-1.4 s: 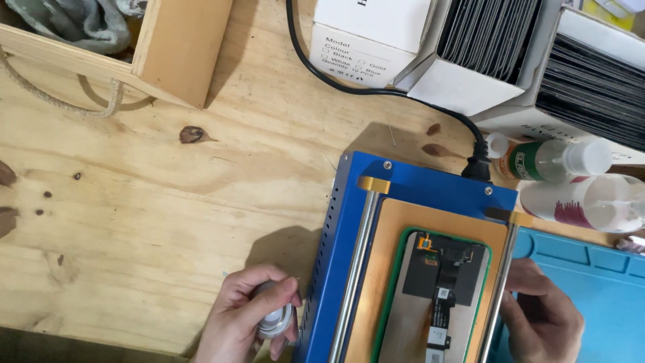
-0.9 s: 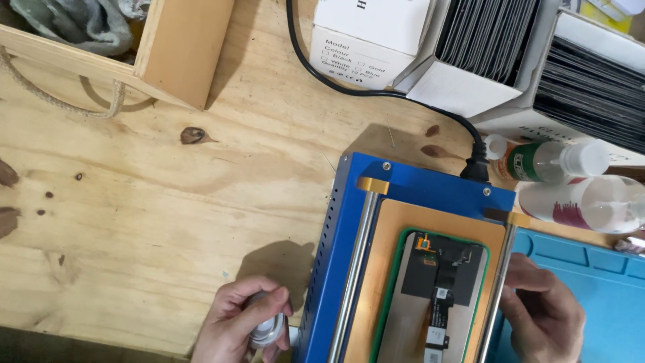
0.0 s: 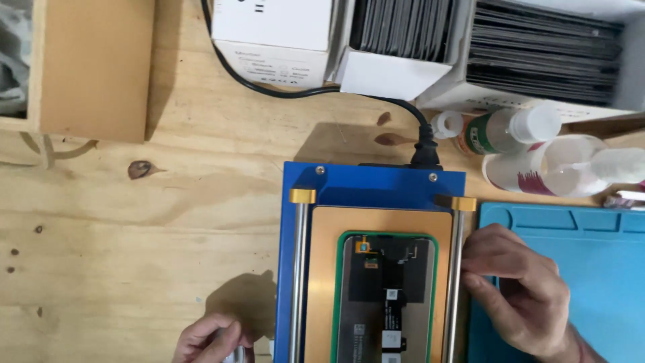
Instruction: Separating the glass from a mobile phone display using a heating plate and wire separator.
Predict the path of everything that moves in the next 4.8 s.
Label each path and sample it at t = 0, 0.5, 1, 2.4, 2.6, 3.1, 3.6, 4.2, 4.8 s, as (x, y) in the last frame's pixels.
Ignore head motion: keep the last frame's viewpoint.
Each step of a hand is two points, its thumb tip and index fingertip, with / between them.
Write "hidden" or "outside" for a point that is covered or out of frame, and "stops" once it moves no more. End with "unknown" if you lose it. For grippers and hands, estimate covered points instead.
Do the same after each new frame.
small white spool of cutting wire: (237, 355) (228, 352) (229, 352) (234, 330) (240, 317) (244, 303) (256, 302) (261, 301) (258, 291)
left hand: (238, 329)/(245, 339) (229, 320)/(238, 340) (227, 318)/(238, 337) (237, 295)/(248, 313) (246, 283)/(257, 295) (259, 291)/(264, 290) (267, 274)/(273, 285) (273, 272)/(274, 280) (269, 263)/(270, 274)
right hand: (467, 281)/(468, 271) (464, 293)/(465, 283) (461, 307)/(462, 295) (449, 331)/(454, 320) (449, 333)/(453, 321) (453, 327)/(456, 318) (461, 318)/(460, 312) (468, 311)/(467, 303) (462, 318)/(453, 310)

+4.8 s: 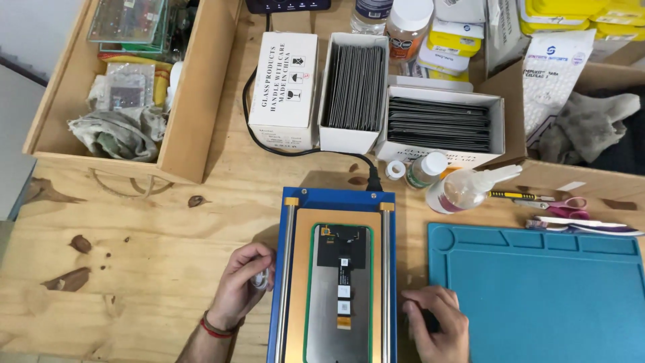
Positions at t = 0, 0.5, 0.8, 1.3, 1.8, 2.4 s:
small white spool of cutting wire: (260, 277) (262, 281) (262, 281) (261, 282) (255, 281) (253, 289)
left hand: (269, 258)/(270, 266) (272, 257)/(274, 268) (271, 259)/(273, 270) (268, 258)/(273, 269) (264, 264)/(270, 273) (259, 269)/(266, 280)
right hand: (409, 301)/(403, 297) (422, 295)/(417, 295) (424, 290)/(420, 292) (420, 292)/(417, 291) (415, 293)/(414, 292) (425, 293)/(424, 292)

